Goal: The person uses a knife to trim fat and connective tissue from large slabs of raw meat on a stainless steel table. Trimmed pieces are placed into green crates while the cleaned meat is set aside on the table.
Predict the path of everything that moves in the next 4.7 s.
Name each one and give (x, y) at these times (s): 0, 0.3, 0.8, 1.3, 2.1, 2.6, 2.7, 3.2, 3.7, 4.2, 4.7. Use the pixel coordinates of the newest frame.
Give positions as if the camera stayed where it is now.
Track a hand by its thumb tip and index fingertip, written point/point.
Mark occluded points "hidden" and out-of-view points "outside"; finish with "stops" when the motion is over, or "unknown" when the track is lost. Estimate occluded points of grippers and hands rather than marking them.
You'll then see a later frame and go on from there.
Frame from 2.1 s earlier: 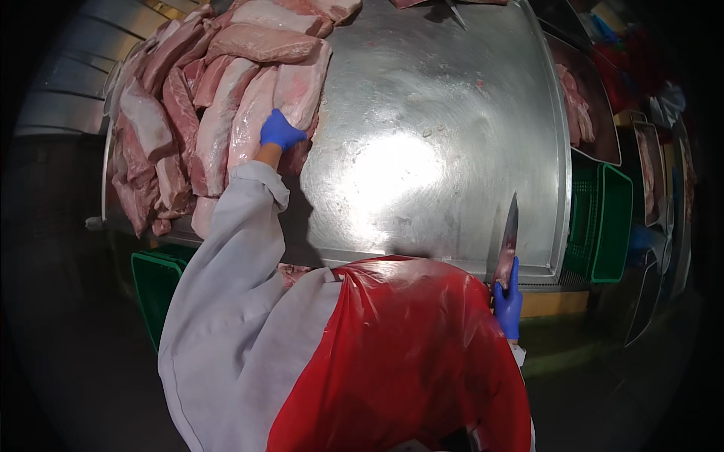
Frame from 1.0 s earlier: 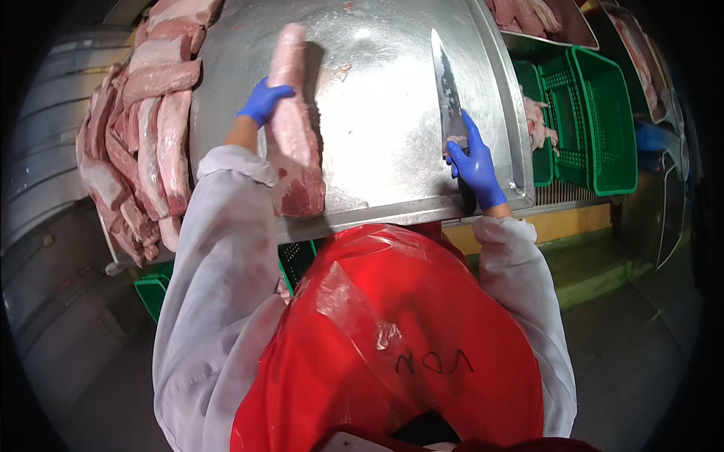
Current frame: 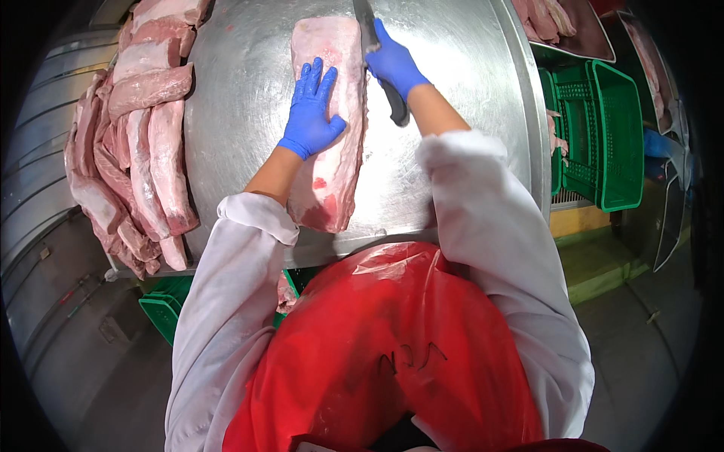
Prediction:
large butcher knife: (372, 45) (370, 69) (373, 106) (369, 165) (503, 255) (504, 178) (499, 161) (298, 182) (293, 193) (311, 237) (304, 277)
pork loin slab: (328, 122) (327, 121) (331, 124) (324, 137) (304, 106) (313, 140) (316, 145) stops
long thick strip of meat: hidden hidden hidden hidden (331, 92) (359, 109) (359, 117) (238, 190) (220, 210) (202, 239) (179, 388)
left hand: (339, 116)/(335, 69) (338, 117)/(331, 70) (340, 124)/(330, 82) (336, 143)/(324, 105) (296, 98)/(277, 80) (365, 152)/(352, 124) (361, 153)/(354, 137) (213, 194)/(217, 181) (185, 215)/(190, 201) (162, 250)/(162, 236) (158, 402)/(148, 381)
right hand: (367, 56)/(378, 26) (369, 86)/(376, 50) (373, 117)/(376, 79) (366, 178)/(365, 134) (494, 276)/(519, 236) (502, 214)/(517, 169) (498, 192)/(512, 145) (314, 193)/(294, 157) (299, 201)/(273, 169) (326, 241)/(296, 221) (327, 275)/(295, 266)

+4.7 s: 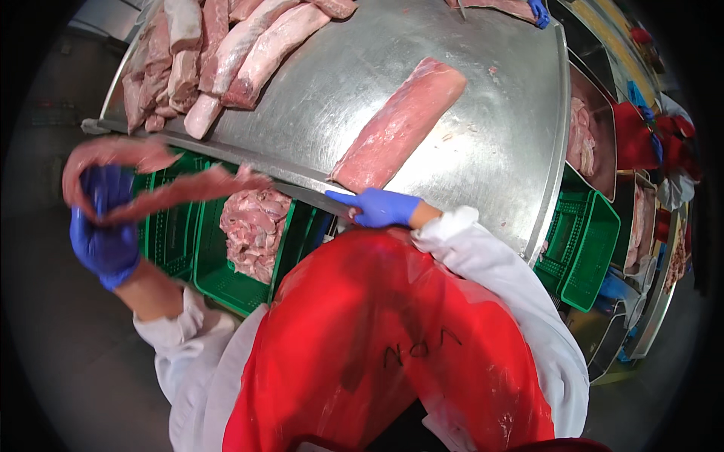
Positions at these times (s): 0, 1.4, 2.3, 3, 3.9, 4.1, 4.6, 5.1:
large butcher knife: (334, 206) (465, 155) (494, 173) (498, 208) (529, 253) (533, 250) (526, 233) (530, 231)
pork loin slab: (400, 125) (400, 125) (451, 94) (453, 110) (461, 119) (460, 125) (435, 116) (417, 106)
left hand: (82, 203)/(95, 172) (401, 148)/(374, 118) (432, 157)/(425, 159) (305, 174)/(301, 169) (451, 124)/(453, 109) (449, 111)/(444, 103) (435, 116)/(441, 75) (420, 97)/(416, 71)
right hand: (357, 216)/(331, 191) (463, 179)/(479, 145) (489, 195)/(507, 165) (501, 234)/(510, 201) (512, 263)/(536, 254) (515, 262)/(538, 255) (507, 249)/(532, 236) (512, 243)/(538, 229)

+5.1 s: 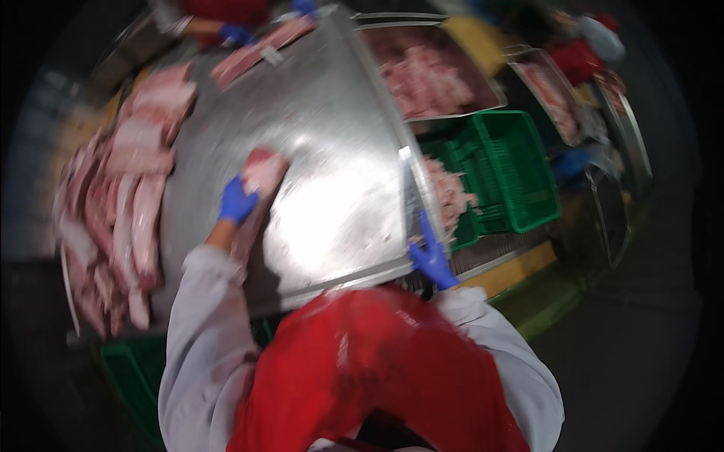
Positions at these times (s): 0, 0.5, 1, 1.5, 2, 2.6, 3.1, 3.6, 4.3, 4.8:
large butcher knife: (416, 220) (386, 209) (373, 198) (403, 206) (461, 119) (353, 167) (325, 228) (311, 222) (305, 249) (332, 213)
pork loin slab: (253, 206) (260, 209) (256, 231) (256, 221) (254, 228) (252, 231) (251, 231) (256, 229) (264, 222) (260, 231)
small sliver of fat: hidden hidden hidden hidden hidden hidden hidden (269, 195) (249, 197) hidden
left hand: (253, 195)/(237, 176) (260, 204)/(263, 192) (302, 205)/(299, 200) (287, 198)/(285, 197) (288, 201)/(284, 200) (285, 199)/(282, 199) (279, 200)/(279, 200) (268, 194)/(268, 196) (238, 178)/(239, 178) (226, 266)/(204, 246)
right hand: (409, 245)/(421, 213) (388, 232)/(397, 196) (376, 224)/(386, 191) (399, 231)/(415, 199) (451, 133)/(463, 116) (355, 183)/(360, 149) (333, 237)/(322, 205) (313, 230)/(299, 202) (308, 250)/(294, 227) (335, 224)/(333, 199)

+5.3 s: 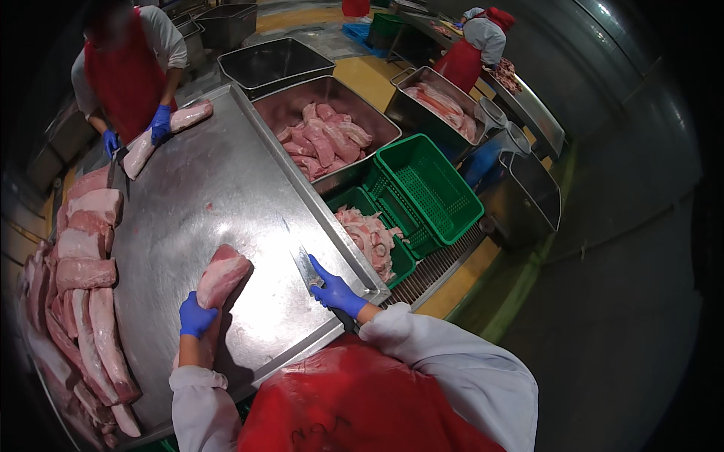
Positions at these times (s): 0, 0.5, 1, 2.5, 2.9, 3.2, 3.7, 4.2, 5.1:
large butcher knife: (311, 277) (312, 274) (291, 275) (233, 329) (219, 337) (236, 358) (203, 362) (218, 380) (224, 382)
thin strip of fat: hidden hidden hidden (202, 312) (189, 327) (176, 352) (157, 389) hidden hidden
left hand: (216, 310)/(200, 295) (235, 319)/(222, 315) (207, 328)/(204, 329) (191, 279)/(190, 276) (171, 284)/(181, 293) (149, 301)/(161, 308) (120, 338)/(134, 342) unknown
right hand: (312, 289)/(313, 256) (316, 292)/(317, 259) (302, 290)/(294, 264) (241, 337)/(222, 312) (232, 346)/(213, 321) (245, 363)/(222, 339) (218, 376)/(200, 349) (225, 387)/(205, 362) (226, 387)/(208, 363)

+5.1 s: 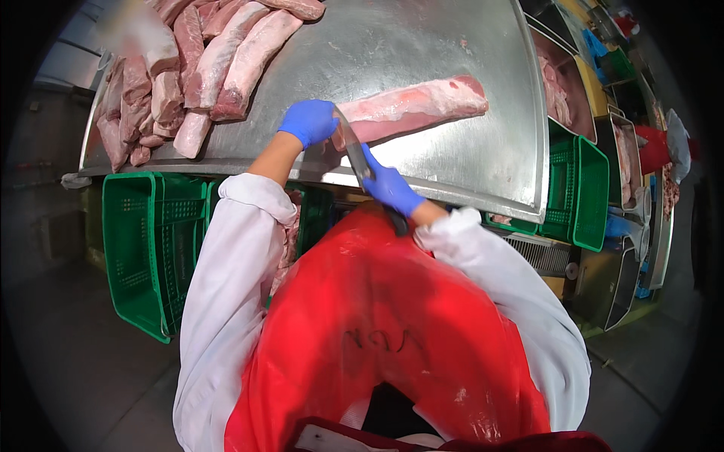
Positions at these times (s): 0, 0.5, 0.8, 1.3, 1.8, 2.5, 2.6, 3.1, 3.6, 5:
large butcher knife: (362, 165) (354, 186) (454, 165) (517, 201) (510, 140) (483, 114) (477, 125) (468, 134) (471, 121) (473, 101)
pork loin slab: (402, 108) (401, 104) (401, 104) (401, 104) (391, 113) (397, 116) (401, 116) (409, 123) (407, 120) (394, 110)
left hand: (335, 123)/(327, 121) (274, 12)/(286, 6) unknown
right hand: (361, 170)/(364, 138) (376, 210)/(365, 173) (453, 186)/(463, 150) (508, 212)/(519, 198) (504, 152)/(518, 135) (475, 124)/(496, 110) (470, 135)/(490, 122) (460, 137)/(483, 125) (461, 132)/(483, 119) (468, 113)/(482, 93)

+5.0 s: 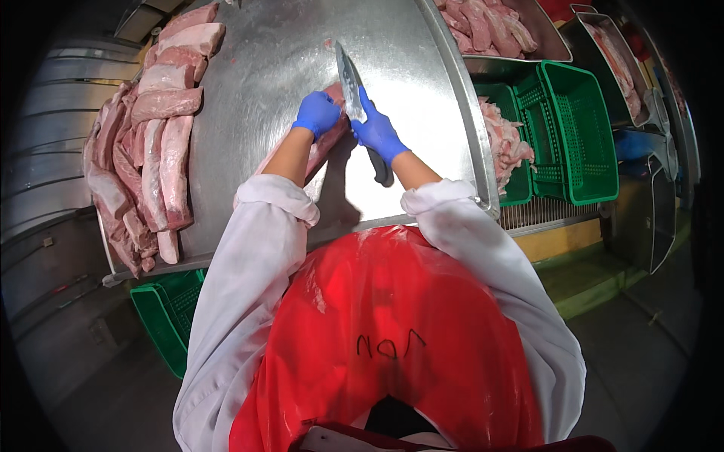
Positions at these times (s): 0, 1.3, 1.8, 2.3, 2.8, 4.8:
large butcher knife: (356, 108) (349, 166) (322, 142) (318, 169) (308, 191) (276, 167)
thin strip of fat: hidden (308, 112) (298, 101) (252, 121) (217, 139) (206, 112)
left hand: (338, 105)/(329, 111) (306, 88)/(306, 95) (291, 86)/(294, 88) (233, 92)/(237, 93) (187, 109)/(191, 110) unknown
right hand: (355, 126)/(364, 91) (349, 175)/(343, 140) (327, 154)/(319, 120) (325, 177)/(311, 147) (314, 194)/(295, 167) (281, 182)/(271, 148)

